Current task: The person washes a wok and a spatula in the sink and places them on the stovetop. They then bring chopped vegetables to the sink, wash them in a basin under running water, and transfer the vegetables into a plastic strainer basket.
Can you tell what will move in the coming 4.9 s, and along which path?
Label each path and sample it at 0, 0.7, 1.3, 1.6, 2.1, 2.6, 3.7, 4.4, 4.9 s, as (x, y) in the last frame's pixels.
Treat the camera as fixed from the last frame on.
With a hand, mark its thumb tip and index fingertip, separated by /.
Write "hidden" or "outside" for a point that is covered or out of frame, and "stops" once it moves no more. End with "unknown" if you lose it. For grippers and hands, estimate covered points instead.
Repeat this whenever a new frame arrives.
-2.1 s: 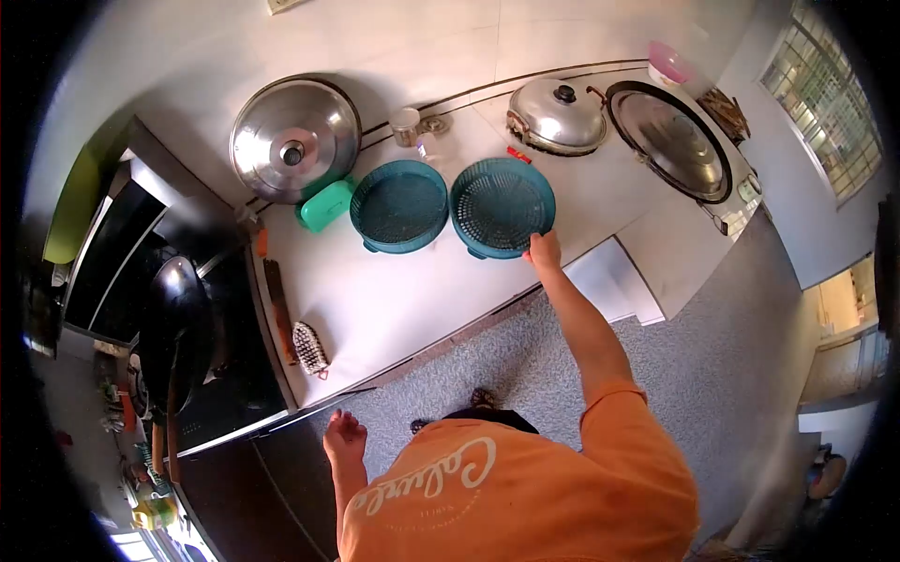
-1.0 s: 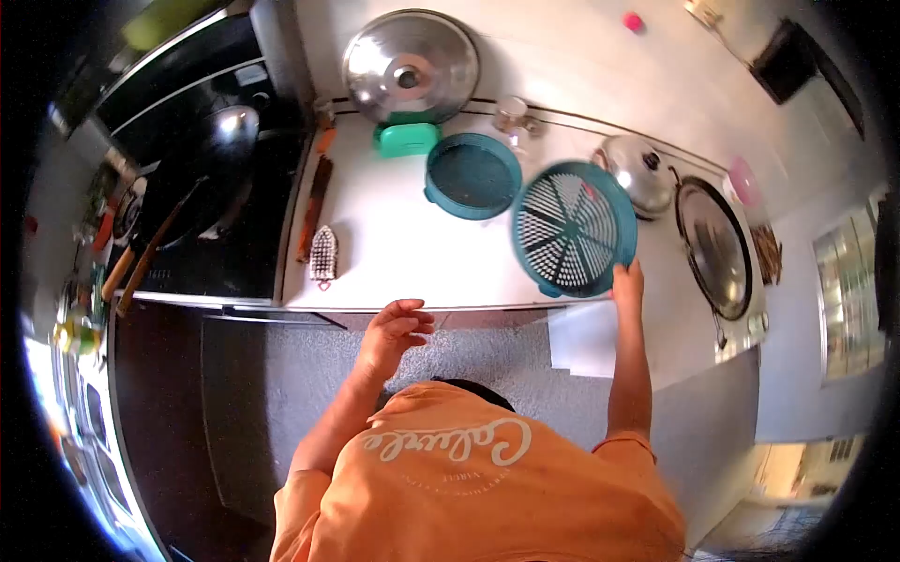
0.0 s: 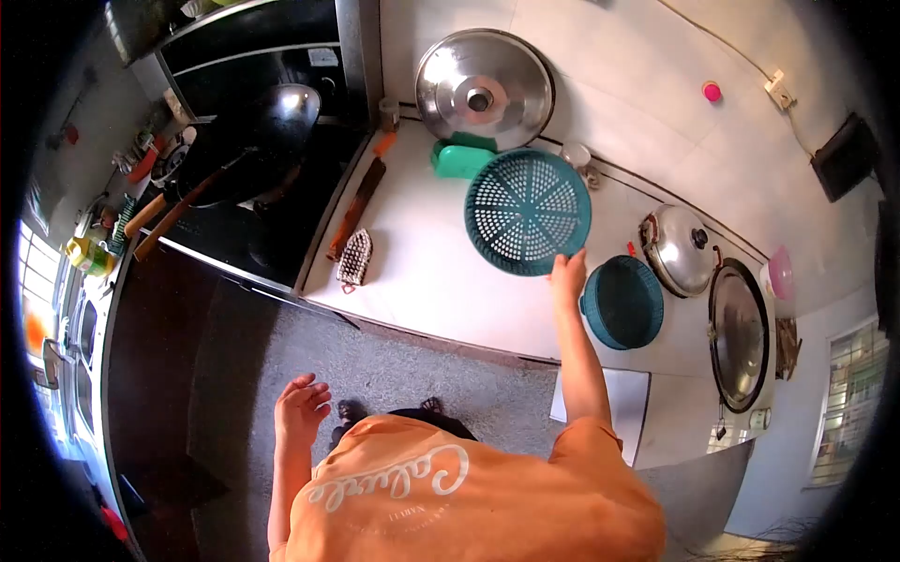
teal plastic strainer basket: (527, 211) (315, 355) (161, 377) (141, 359) (121, 337) (93, 373) (66, 377) (72, 425) (73, 433)
left hand: (309, 389)/(310, 379) (257, 420)/(260, 353) (153, 441)/(147, 390) (136, 423)/(132, 384) (116, 386)/(120, 377) (96, 413)/(99, 412) (68, 392)/(74, 409) unknown
right hand: (562, 256)/(576, 246) (349, 424)/(330, 379) (179, 410)/(177, 411) (149, 370)/(144, 370) (129, 340)/(122, 334) (99, 378)/(98, 377) (64, 346)/(63, 345) (68, 399)/(68, 396) (82, 409)/(83, 407)

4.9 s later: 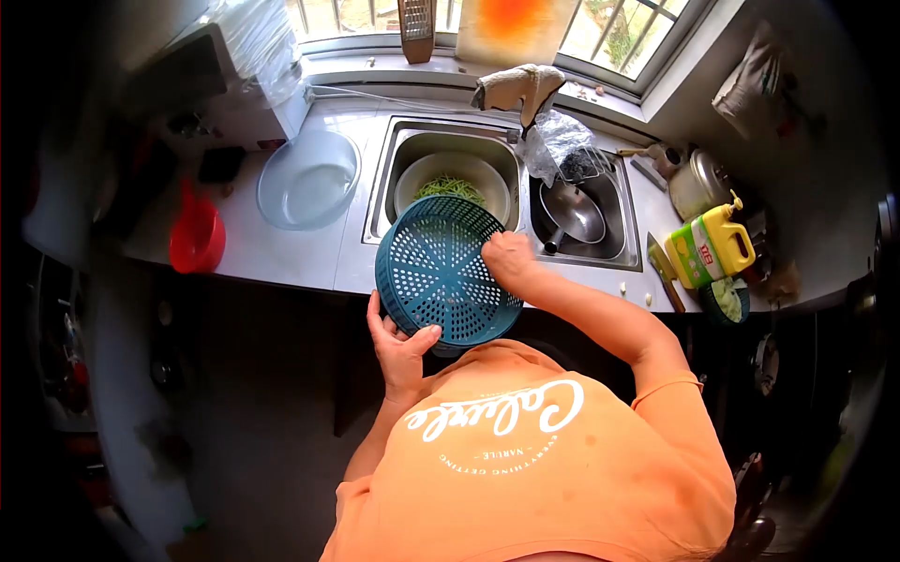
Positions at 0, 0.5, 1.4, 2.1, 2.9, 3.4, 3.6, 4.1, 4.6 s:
teal plastic strainer basket: (449, 271) (389, 267) (398, 256) (393, 259) (411, 257) (424, 256) (425, 241) (397, 213) (327, 246)
left hand: (436, 330)/(384, 293) (372, 319)/(329, 303) (385, 320)/(336, 290) (368, 317)/(333, 296) (399, 326)/(343, 286) (380, 302)/(360, 283) (389, 292)/(361, 275) (391, 282)/(342, 269) (326, 315)/(295, 308)
right hand: (493, 255)/(494, 256) (509, 244)/(507, 248) (448, 251)/(447, 251) (485, 251)/(478, 240) (505, 242)/(502, 217) (531, 262)/(523, 234) (502, 226)/(503, 219) (485, 218)/(486, 225) (502, 221)/(501, 224)

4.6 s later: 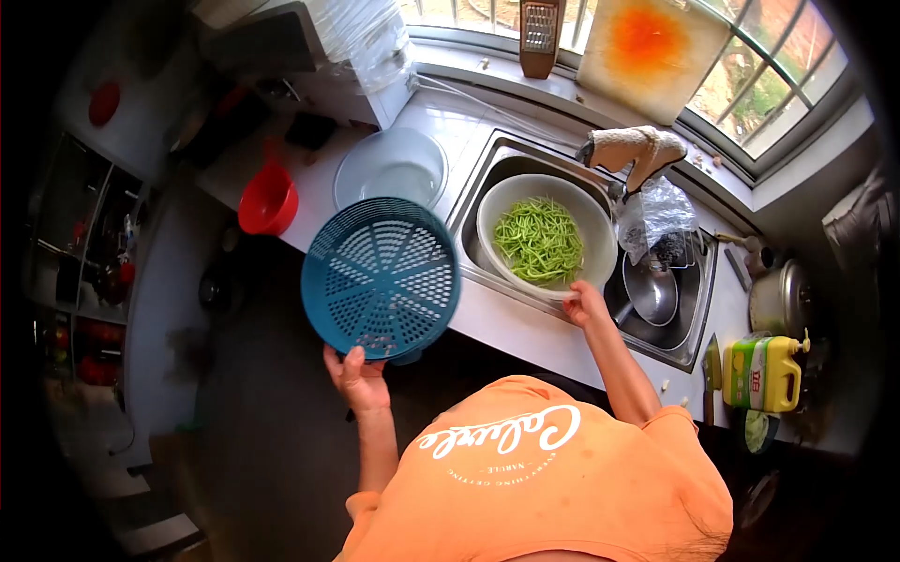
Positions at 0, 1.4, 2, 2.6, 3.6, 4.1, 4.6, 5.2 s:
teal plastic strainer basket: (381, 278) (276, 330) (514, 215) (563, 194) (568, 211) (565, 212) (565, 192) (543, 186)
translucent white basin of green vegetables: (546, 236) (413, 273) stops
left hand: (359, 351)/(336, 326) (277, 397)/(275, 382) (479, 249)/(437, 223) (542, 230)/(504, 199) (538, 226)/(508, 196) (535, 225)/(512, 197) (543, 208)/(514, 173) (521, 208)/(486, 182)
right hand: (574, 282)/(573, 284) (478, 280)/(473, 281) (576, 223)/(593, 201) (556, 228)/(558, 213) (548, 202)/(554, 173) (541, 210)/(521, 195) (562, 238)/(562, 231) (594, 209)/(608, 184)

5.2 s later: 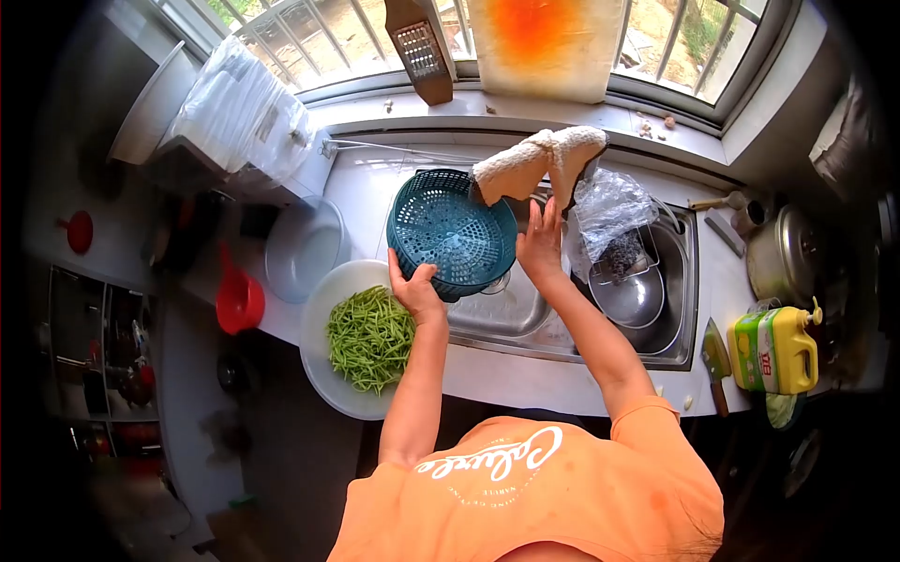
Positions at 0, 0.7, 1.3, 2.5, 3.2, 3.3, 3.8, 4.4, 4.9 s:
teal plastic strainer basket: (451, 233) (484, 238) (482, 232) (442, 211) (459, 202) (449, 204) (449, 214) (446, 227) (465, 230)
left hand: (430, 268)/(394, 247) (444, 278)/(421, 247) (447, 263)/(416, 238) (405, 265)/(389, 236) (426, 252)/(397, 226) (419, 258)/(391, 231) (422, 267)/(389, 237) (403, 277)/(384, 245) (412, 276)/(397, 244)
right hand: (525, 233)/(531, 202) (443, 251)/(424, 229) (472, 277)/(474, 265) (524, 231)/(527, 201) (531, 232)/(541, 205) (530, 243)/(540, 217) (476, 249)/(480, 243) (463, 261)/(460, 248) (428, 281)/(430, 279)

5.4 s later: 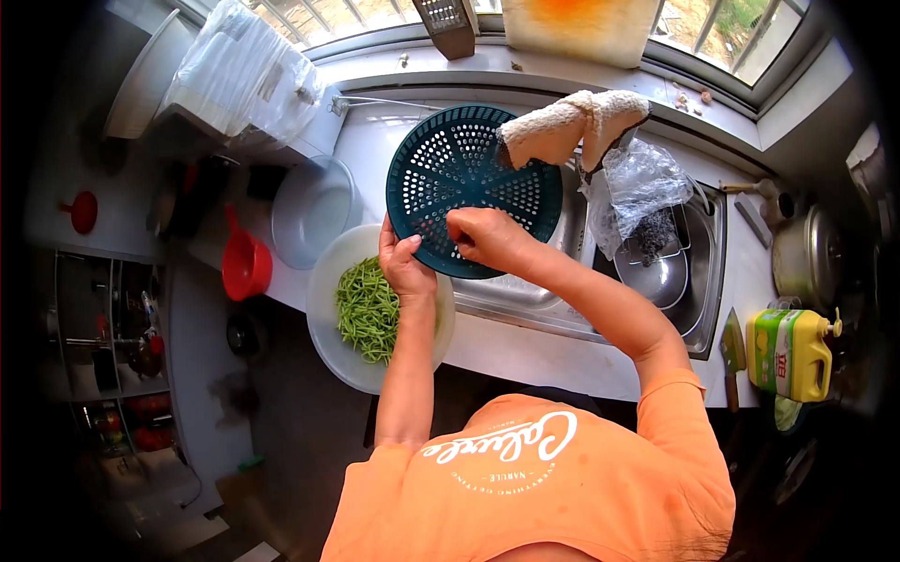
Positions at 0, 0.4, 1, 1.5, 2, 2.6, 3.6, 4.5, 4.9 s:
teal plastic strainer basket: (474, 191) (427, 178) (459, 181) (472, 187) (472, 187) (457, 175) (453, 209) (291, 336) (285, 343)
translucent white basin of green vegetables: (375, 308) (375, 308) (375, 308) (375, 308) (375, 308) (375, 308) (375, 308) (372, 316) (436, 270)
left hand: (416, 240)/(399, 204) (389, 244)/(354, 211) (423, 240)/(379, 208) (426, 245)/(380, 217) (421, 241)/(377, 214) (414, 234)/(376, 208) (392, 238)/(376, 204) (266, 393)/(273, 371) (270, 402)/(274, 381)
right hand: (463, 241)/(459, 236) (553, 263)/(552, 261) (481, 248)/(464, 252) (472, 258)/(455, 257) (482, 264)/(471, 260) (548, 210)/(551, 177) (559, 225)/(566, 186) (430, 319)/(437, 303) (512, 300)/(508, 287)

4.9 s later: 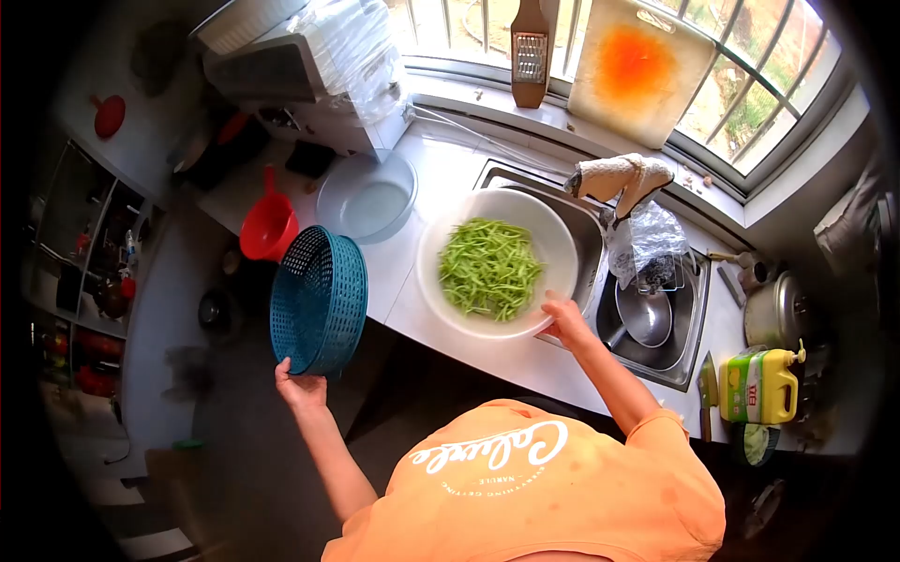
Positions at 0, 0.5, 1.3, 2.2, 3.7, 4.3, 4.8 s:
teal plastic strainer basket: (318, 302) (391, 269) (511, 245) (528, 272) (516, 260) (542, 238) (541, 241)
translucent white basin of green vegetables: (496, 263) (533, 259) (580, 242) stops
left hand: (284, 358)/(290, 340) (342, 322)/(349, 300) (482, 265)/(456, 247) (502, 268)/(481, 254) (483, 250)/(463, 241) (511, 269)/(502, 254) (510, 276)/(490, 253)
right hand: (544, 306)/(539, 298) (550, 292)/(545, 295) (577, 222)/(591, 203) (557, 258)/(564, 234) (579, 316)/(587, 292) (573, 320)/(575, 301) (563, 290)/(559, 275)

